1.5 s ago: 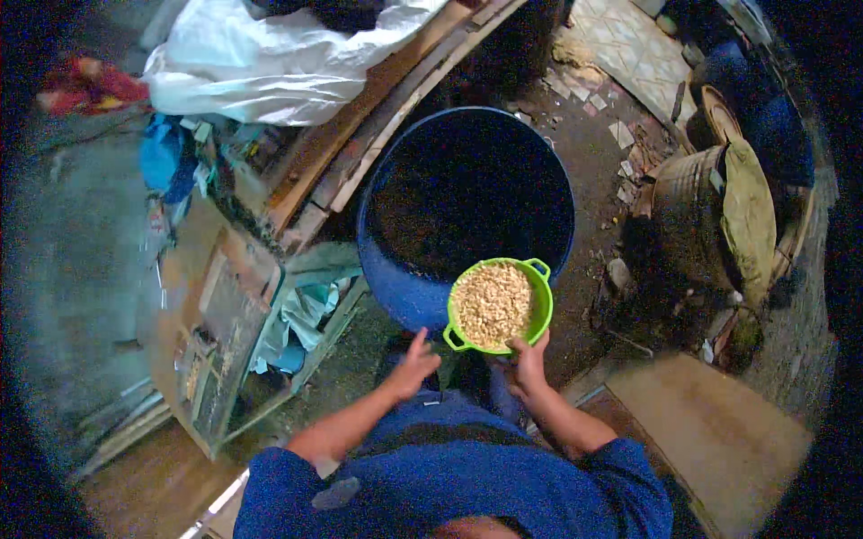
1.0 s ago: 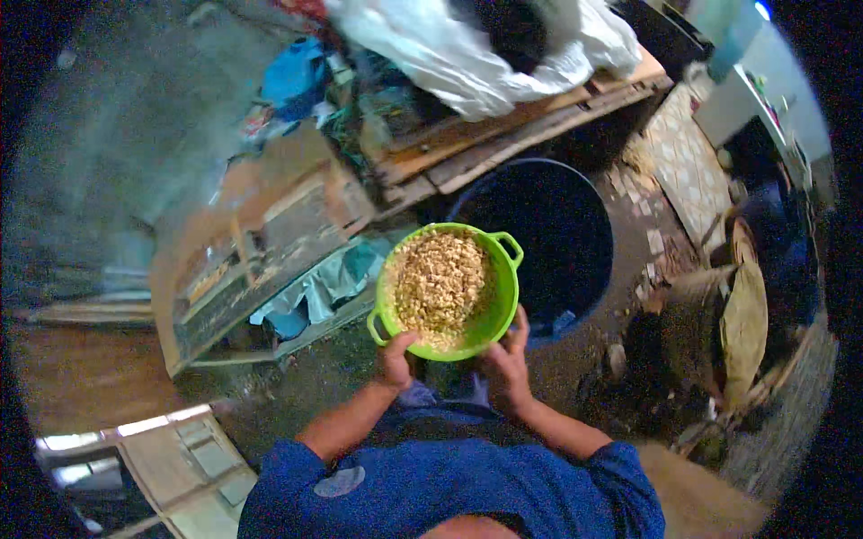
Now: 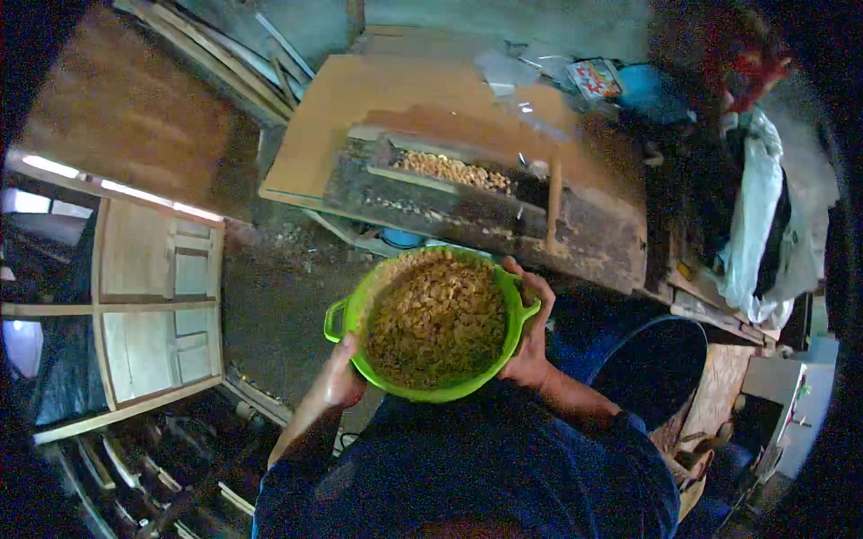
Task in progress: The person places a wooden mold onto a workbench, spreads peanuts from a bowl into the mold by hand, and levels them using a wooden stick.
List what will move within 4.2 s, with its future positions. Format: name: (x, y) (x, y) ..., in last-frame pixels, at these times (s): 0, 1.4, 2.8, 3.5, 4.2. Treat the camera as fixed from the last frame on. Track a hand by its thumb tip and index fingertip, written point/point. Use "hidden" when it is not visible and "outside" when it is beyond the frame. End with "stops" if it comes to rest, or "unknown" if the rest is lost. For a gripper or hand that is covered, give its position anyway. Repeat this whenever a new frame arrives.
green plastic colander: (433, 323) (390, 202) (495, 219) (462, 211) (406, 195)
left hand: (351, 334)/(372, 315) (335, 184)/(365, 198) (441, 183)/(468, 204) (404, 177)/(434, 197) (352, 172)/(382, 188)
right hand: (487, 379)/(529, 271) (434, 210)/(487, 184) (538, 239)/(592, 223) (512, 217)/(560, 206) (441, 194)/(508, 179)

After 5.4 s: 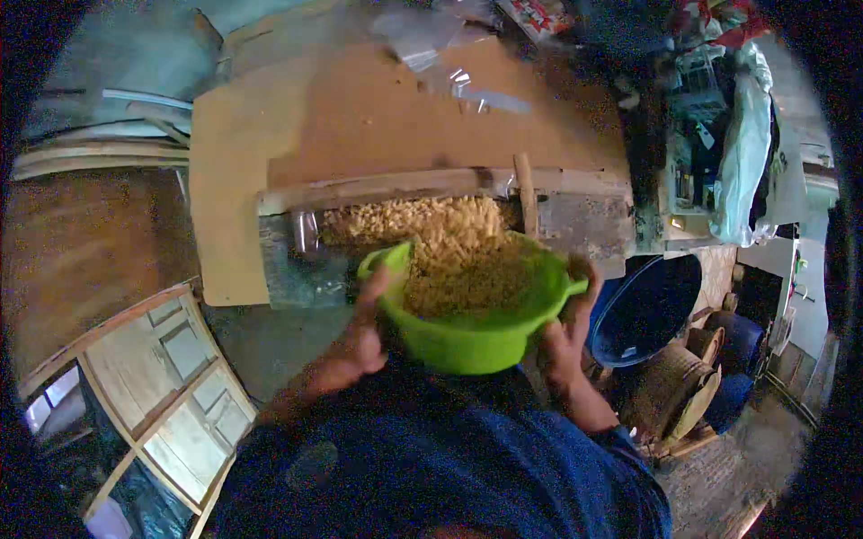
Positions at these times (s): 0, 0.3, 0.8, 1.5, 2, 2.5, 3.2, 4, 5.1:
green plastic colander: (472, 302) (494, 293) (440, 305) (358, 307) (361, 315) (329, 305) (309, 317) (300, 318) (298, 310)
left hand: (376, 266)/(411, 254) (412, 263)/(447, 260) (350, 281)/(390, 268) (274, 289)/(318, 271) (284, 299)/(323, 285) (296, 347)/(291, 319) (277, 359)/(270, 333) (265, 351)/(273, 328) (273, 350)/(265, 322)
right hand: (536, 312)/(576, 251) (557, 313)/(594, 256) (502, 324)/(554, 253) (413, 334)/(475, 249) (407, 348)/(465, 266) (362, 272)/(357, 253) (270, 309)/(266, 317) (351, 201)/(355, 189) (258, 339)/(258, 330)

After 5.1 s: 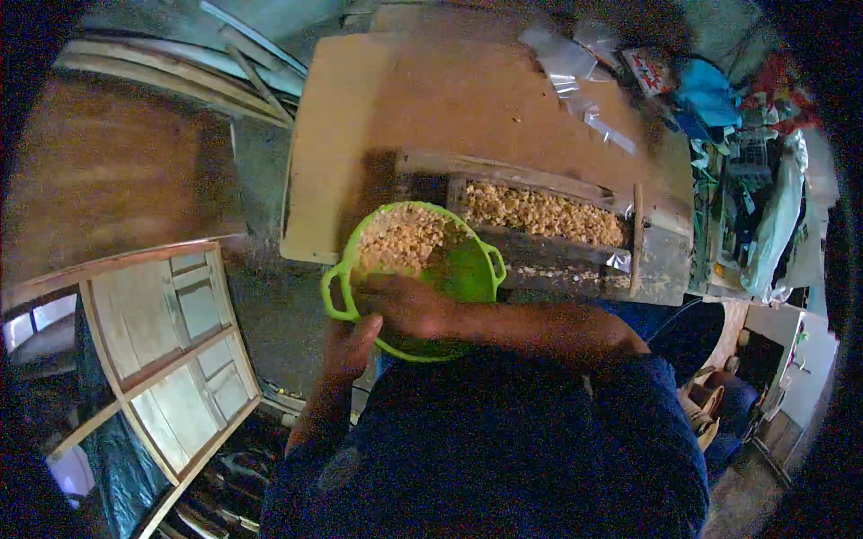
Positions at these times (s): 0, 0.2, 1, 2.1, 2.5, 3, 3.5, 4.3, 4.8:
green plastic colander: (415, 278) (414, 279) (398, 284) (400, 289) (399, 289) (400, 294) (418, 302) (430, 305) (430, 303)
left hand: (375, 317)/(366, 285) (361, 332)/(372, 303) (348, 321)/(341, 290) (349, 331)/(341, 307) (348, 330)/(343, 306) (347, 338)/(347, 318) (365, 342)/(368, 324) (381, 345)/(373, 323) (382, 353)/(387, 337)
right hand: (367, 301)/(359, 292) (375, 298)/(366, 307) (489, 203)/(488, 186) (495, 217)/(492, 196) (522, 224)/(520, 199) (539, 228)/(536, 202) (513, 267)/(505, 241) (533, 227)/(525, 203) (506, 259)/(485, 237)

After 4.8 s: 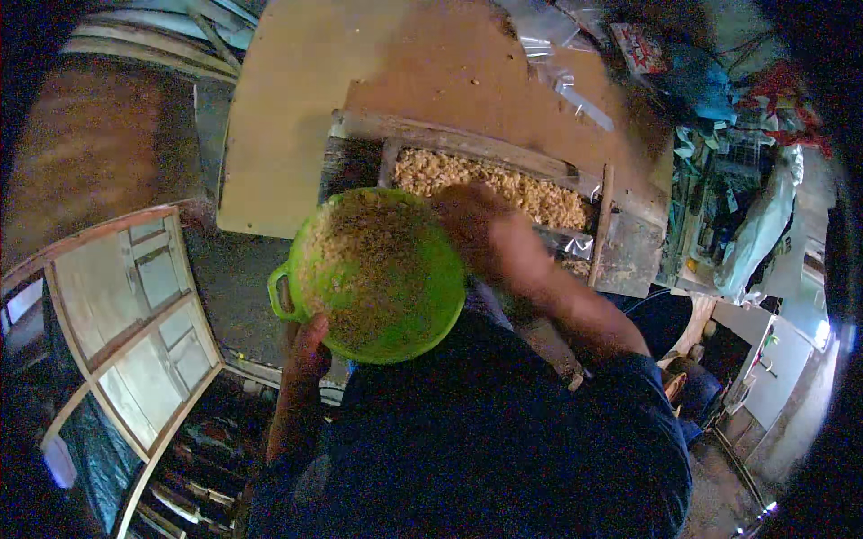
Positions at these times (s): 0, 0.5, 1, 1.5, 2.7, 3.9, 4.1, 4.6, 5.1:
green plastic colander: (376, 275) (374, 276) (376, 281) (376, 288) (380, 289) stops
left hand: (325, 326)/(330, 310) (330, 331)/(320, 304) (322, 326)/(322, 298) (321, 338)/(319, 310) (323, 341)/(323, 314) (310, 343)/(310, 316) (322, 338)/(328, 316) (329, 344)/(327, 319) (319, 342)/(334, 318)
right hand: (455, 236)/(433, 210) (510, 209)/(504, 184) (524, 215)/(519, 188) (533, 220)/(533, 194) (571, 232)/(572, 211) (485, 204)/(478, 183) (539, 211)/(536, 193) (564, 219)/(564, 200) (607, 224)/(613, 212)

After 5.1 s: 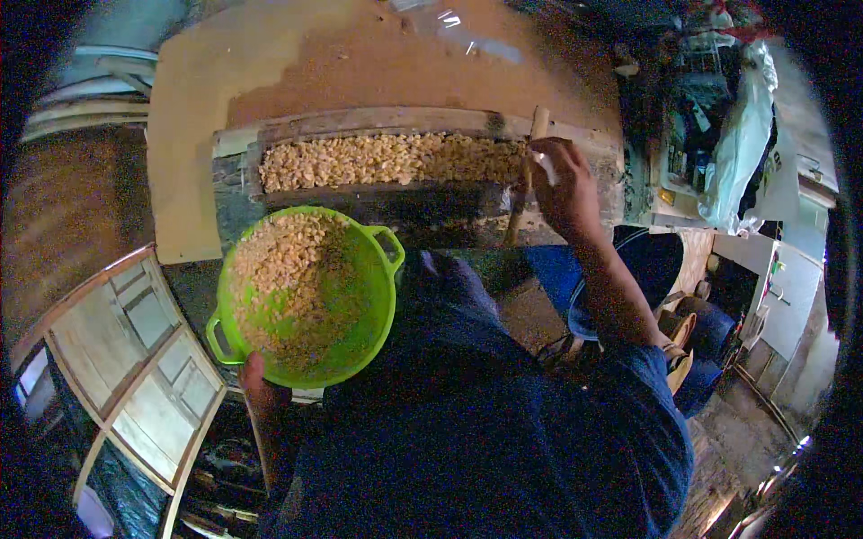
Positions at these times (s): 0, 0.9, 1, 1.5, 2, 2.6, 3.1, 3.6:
green plastic colander: (306, 295) (315, 296) (315, 297) (318, 298) (320, 297) (323, 298) (327, 299) (322, 306)
wooden stick: (529, 175) (549, 165) (549, 166) (533, 173) stops
left hand: (250, 354)/(265, 328) (259, 356)/(265, 322) (256, 358)/(265, 321) (269, 359)/(271, 328) (264, 362)/(270, 323) (270, 360)/(278, 329) (274, 369)/(277, 333) (296, 373)/(253, 336)
right hand: (532, 168)/(537, 152) (535, 216)/(539, 215) (542, 214)/(545, 211) (514, 188)/(503, 169) (510, 183)/(501, 162) (539, 186)/(526, 163) (508, 188)/(488, 163) (340, 301)/(321, 288)

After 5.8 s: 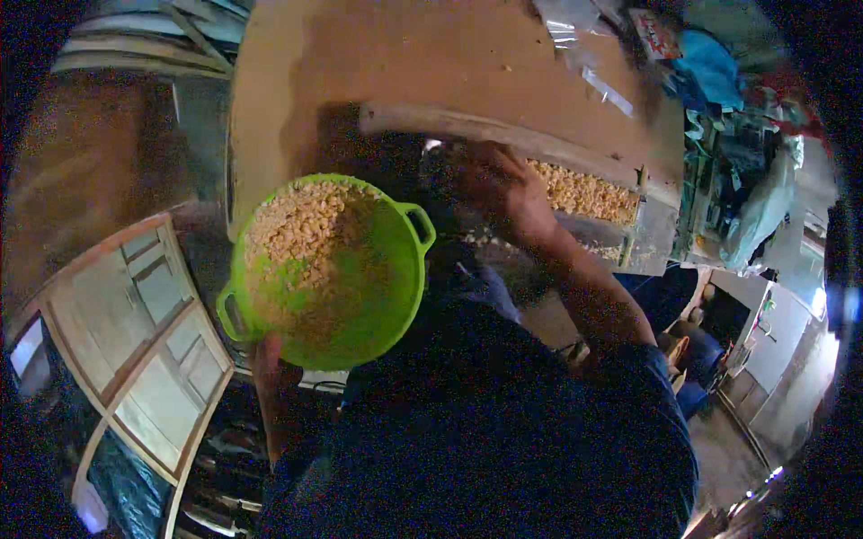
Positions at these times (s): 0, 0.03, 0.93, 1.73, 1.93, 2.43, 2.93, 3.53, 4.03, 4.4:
green plastic colander: (328, 271) (327, 270) (335, 274) (336, 275) (346, 279) (392, 289) (431, 293) (462, 297) (467, 296) (415, 287)
left hand: (276, 330)/(267, 302) (277, 329)/(268, 301) (306, 338)/(290, 318) (293, 340)/(281, 309) (285, 347)/(280, 305) (337, 358)/(323, 308) (385, 352)/(354, 311) (436, 355)/(398, 308) (420, 358)/(408, 314) (365, 350)/(357, 322)
right hand: (482, 191)/(472, 171) (490, 192)/(481, 172) (474, 196)/(466, 158) (588, 201)/(589, 190) (638, 213)/(635, 199) (629, 214)/(627, 198) (481, 320)/(460, 297) (580, 256)/(579, 247) (638, 204)/(633, 195) (628, 199)/(629, 188)

